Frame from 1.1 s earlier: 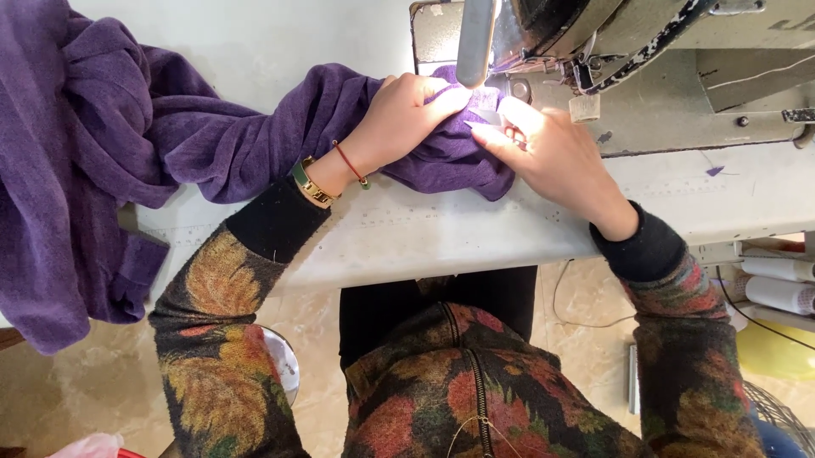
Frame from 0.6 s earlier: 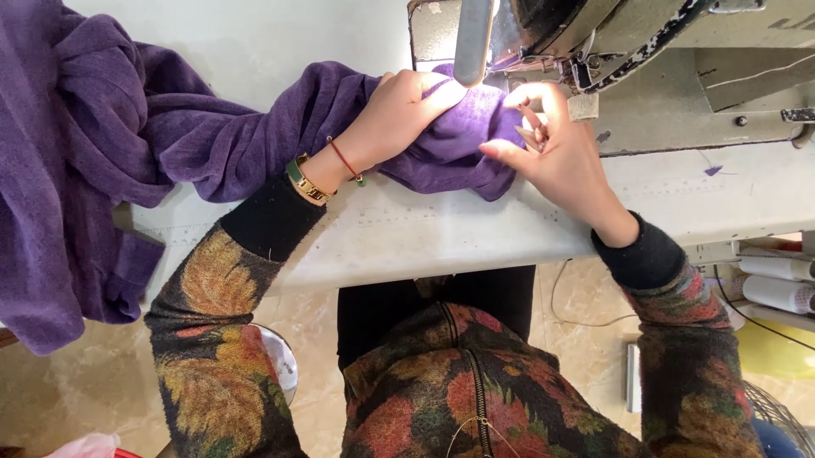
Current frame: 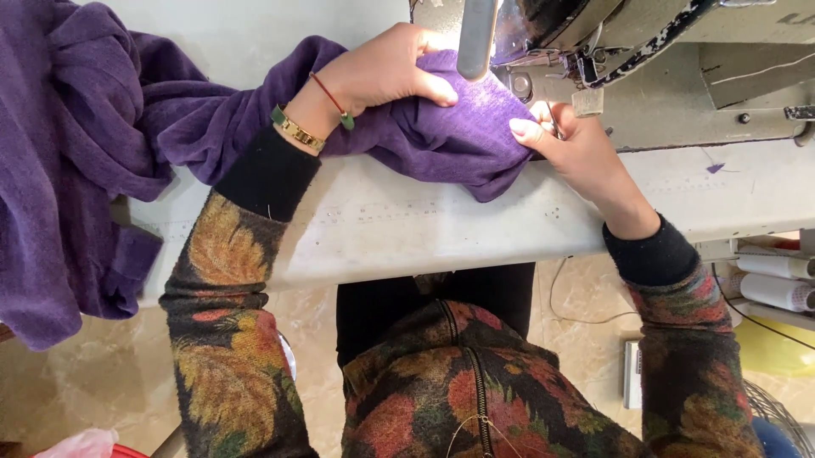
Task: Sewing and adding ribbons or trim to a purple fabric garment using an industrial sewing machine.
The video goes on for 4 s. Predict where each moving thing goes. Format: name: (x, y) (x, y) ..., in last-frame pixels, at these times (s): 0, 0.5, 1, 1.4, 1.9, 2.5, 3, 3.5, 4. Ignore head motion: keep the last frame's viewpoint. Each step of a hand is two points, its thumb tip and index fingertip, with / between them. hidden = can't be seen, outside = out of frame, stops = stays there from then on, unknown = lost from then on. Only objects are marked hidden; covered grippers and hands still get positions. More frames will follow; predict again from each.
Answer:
small metal thread snips: (555, 126) (550, 129) (544, 136) (542, 140) (473, 214) (508, 139) (559, 158) (546, 158) (539, 157)
left hand: (457, 102)/(483, 77) (475, 54)/(439, 66) (469, 35)/(483, 47) (437, 38)/(435, 32) (450, 89)/(410, 72) (478, 126)/(450, 90) (472, 122)/(451, 87) (476, 127)/(457, 92) (468, 121)/(454, 85)
right hand: (515, 125)/(565, 138) (506, 155)/(559, 150) (504, 161)/(516, 151) (510, 159)/(525, 137) (476, 199)/(453, 184) (470, 134)/(499, 124) (514, 139)/(529, 140) (520, 129)/(529, 139) (496, 158)/(533, 154)

